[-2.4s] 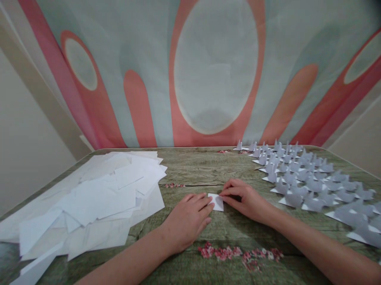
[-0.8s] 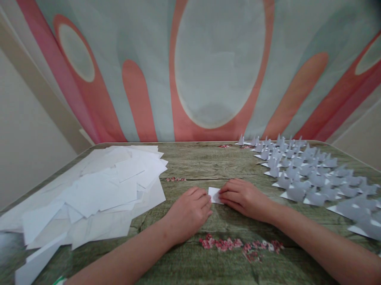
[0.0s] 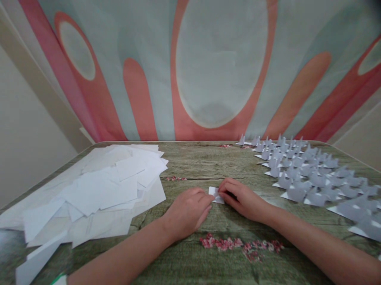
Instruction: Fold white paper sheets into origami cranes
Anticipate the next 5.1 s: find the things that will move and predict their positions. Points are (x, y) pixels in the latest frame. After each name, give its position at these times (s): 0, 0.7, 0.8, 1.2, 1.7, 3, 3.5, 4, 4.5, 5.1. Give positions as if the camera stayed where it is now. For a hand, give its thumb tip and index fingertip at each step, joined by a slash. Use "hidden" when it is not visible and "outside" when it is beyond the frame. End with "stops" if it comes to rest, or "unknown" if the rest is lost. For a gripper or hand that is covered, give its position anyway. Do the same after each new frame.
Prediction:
small folded white paper: (215, 195) (216, 195) (215, 195) (215, 195) (215, 195) (215, 193) (217, 195) (216, 195) (215, 197) (214, 203)
left hand: (211, 209)/(216, 203) (215, 222)/(217, 202) (215, 222)/(217, 202) unknown
right hand: (222, 195)/(221, 198) (222, 193)/(222, 197) (222, 193)/(223, 197) (222, 194)/(223, 197) (222, 193)/(222, 196) (229, 209)/(218, 198) (233, 207)/(222, 199) (235, 207)/(221, 199) (230, 204)/(220, 198) (227, 207)/(217, 199)

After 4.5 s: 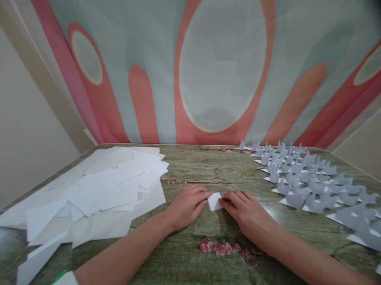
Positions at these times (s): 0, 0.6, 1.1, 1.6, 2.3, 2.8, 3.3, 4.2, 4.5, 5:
small folded white paper: (215, 201) (213, 207) (217, 210) stops
left hand: (207, 203)/(216, 196) (207, 207)/(211, 208) (212, 214)/(214, 215) (213, 216)/(216, 215) (214, 209)/(217, 213) (214, 208)/(218, 213) (214, 207)/(218, 212) (211, 214)/(218, 209) (213, 214)/(217, 210) (211, 219)/(218, 210)
right hand: (230, 209)/(220, 202) (226, 211)/(217, 203) (229, 206)/(216, 202) (224, 213)/(222, 214) (224, 213)/(221, 214) (225, 213)/(222, 215) (225, 211)/(223, 217) (223, 212)/(222, 214) stops

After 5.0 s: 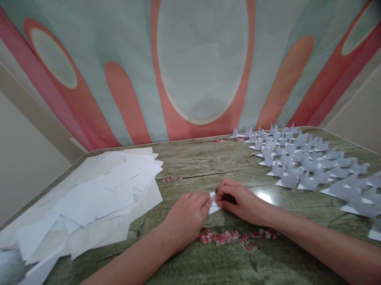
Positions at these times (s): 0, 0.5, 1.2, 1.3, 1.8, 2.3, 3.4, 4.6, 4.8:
left hand: (208, 211)/(215, 202) (207, 213)/(215, 203) (210, 207)/(214, 203) (210, 207)/(214, 203) (215, 232)/(216, 206) (215, 234)/(216, 207) (211, 223)/(216, 208) (202, 203)/(206, 202) (207, 209)/(204, 197)
right hand: (221, 203)/(220, 204) (230, 218)/(215, 210) (230, 217)/(215, 209) (229, 216)/(215, 209) (228, 216)/(215, 209) (229, 214)/(215, 210) (232, 215)/(217, 211) (224, 210)/(215, 209) (221, 214)/(212, 210)

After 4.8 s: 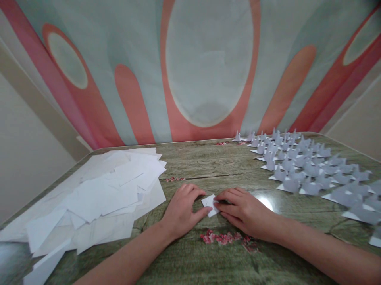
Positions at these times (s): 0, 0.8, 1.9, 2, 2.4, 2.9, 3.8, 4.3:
small folded white paper: (210, 205) (211, 211) (213, 203) (213, 202) (213, 200) (216, 198) stops
left hand: (210, 209)/(207, 198) (210, 214)/(206, 203) (213, 213)/(214, 199) (209, 209)/(213, 204) (206, 206)/(210, 205) (215, 211)/(214, 204) (214, 208)/(215, 209) (214, 203)/(216, 206)
right hand: (224, 214)/(215, 211) (222, 215)/(218, 213) (225, 204)/(223, 207) (224, 203)/(223, 207) (223, 206)/(223, 211) (225, 200)/(225, 204) (222, 199)/(221, 202) (223, 202)/(222, 202)

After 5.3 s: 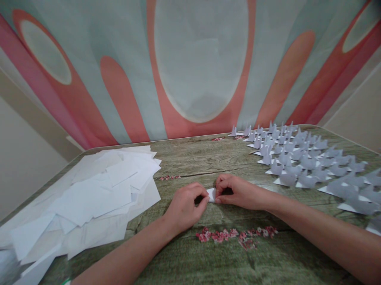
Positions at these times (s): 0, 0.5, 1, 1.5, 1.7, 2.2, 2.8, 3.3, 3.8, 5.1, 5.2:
left hand: (207, 198)/(210, 203) (207, 198)/(209, 199) (208, 199)/(212, 200) (207, 199)/(212, 200) (206, 198)/(211, 200) (206, 198)/(211, 199) (206, 198)/(210, 198) (205, 194)/(209, 194) (207, 211)/(209, 201) stops
right hand: (216, 200)/(219, 202) (218, 198)/(218, 201) (219, 197)/(219, 200) (219, 200)/(220, 202) (219, 199)/(220, 201) (221, 198)/(220, 202) (227, 199)/(214, 201) (221, 206)/(212, 201) (220, 206)/(213, 202) (228, 206)/(217, 205) (226, 206)/(217, 204)

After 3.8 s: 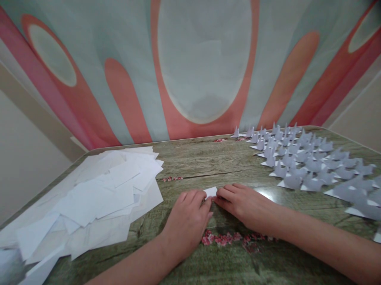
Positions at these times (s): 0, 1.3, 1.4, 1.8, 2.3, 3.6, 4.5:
left hand: (210, 214)/(212, 203) (208, 212)/(210, 203) (208, 214)/(209, 202) (210, 215)/(210, 204) (208, 213)/(211, 201) (207, 202)/(209, 201) (207, 201)/(207, 199)
right hand: (223, 208)/(216, 204) (231, 209)/(220, 207) (230, 208)/(220, 207) (231, 205)/(219, 210) (223, 189)/(210, 189) (216, 198)/(216, 200) (214, 193)/(217, 196)

